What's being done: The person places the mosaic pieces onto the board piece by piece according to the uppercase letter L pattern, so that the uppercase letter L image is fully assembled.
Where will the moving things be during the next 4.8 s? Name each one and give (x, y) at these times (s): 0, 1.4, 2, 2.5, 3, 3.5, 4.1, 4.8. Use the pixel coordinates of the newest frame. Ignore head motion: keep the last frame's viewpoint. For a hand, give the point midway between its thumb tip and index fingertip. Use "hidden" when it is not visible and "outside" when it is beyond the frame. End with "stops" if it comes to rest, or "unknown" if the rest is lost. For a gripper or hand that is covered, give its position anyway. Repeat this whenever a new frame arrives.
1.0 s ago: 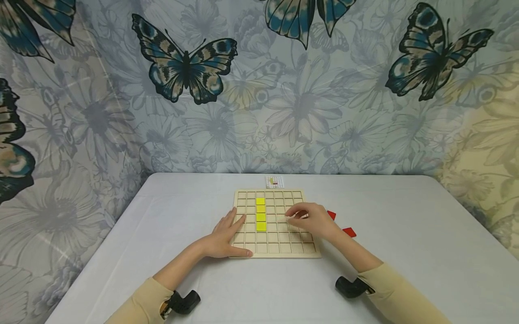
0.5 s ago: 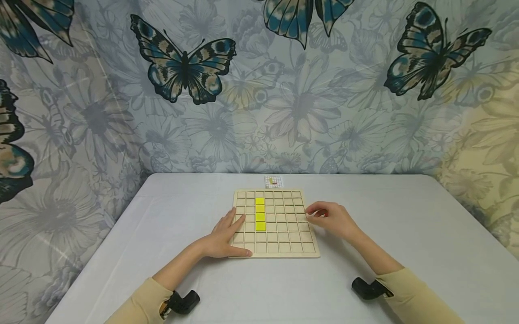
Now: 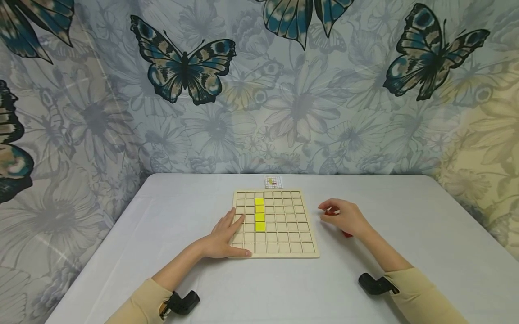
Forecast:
red square mosaic tile: (330, 214) (329, 215) (327, 215) (317, 217) (300, 219) (288, 223) (279, 227) (272, 226)
right hand: (328, 213) (337, 216) (335, 216) (324, 217) (308, 221) (295, 225) (286, 229) (279, 229)

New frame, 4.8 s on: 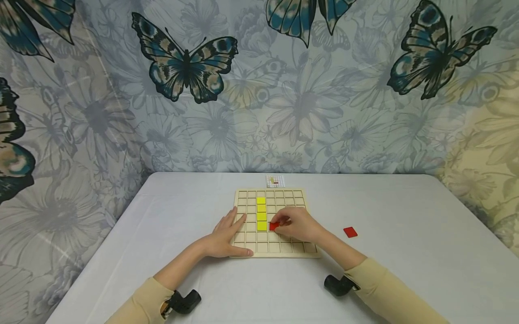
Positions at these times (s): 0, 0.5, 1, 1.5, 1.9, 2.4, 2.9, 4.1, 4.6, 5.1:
red square mosaic tile: (350, 232) (350, 232) (350, 232) hidden hidden hidden (350, 232) (337, 232) (318, 230) (302, 228)
right hand: (280, 228) (281, 228) (296, 223) (315, 218) (328, 218) (347, 225) (353, 233) (344, 233) (325, 230) (308, 229)

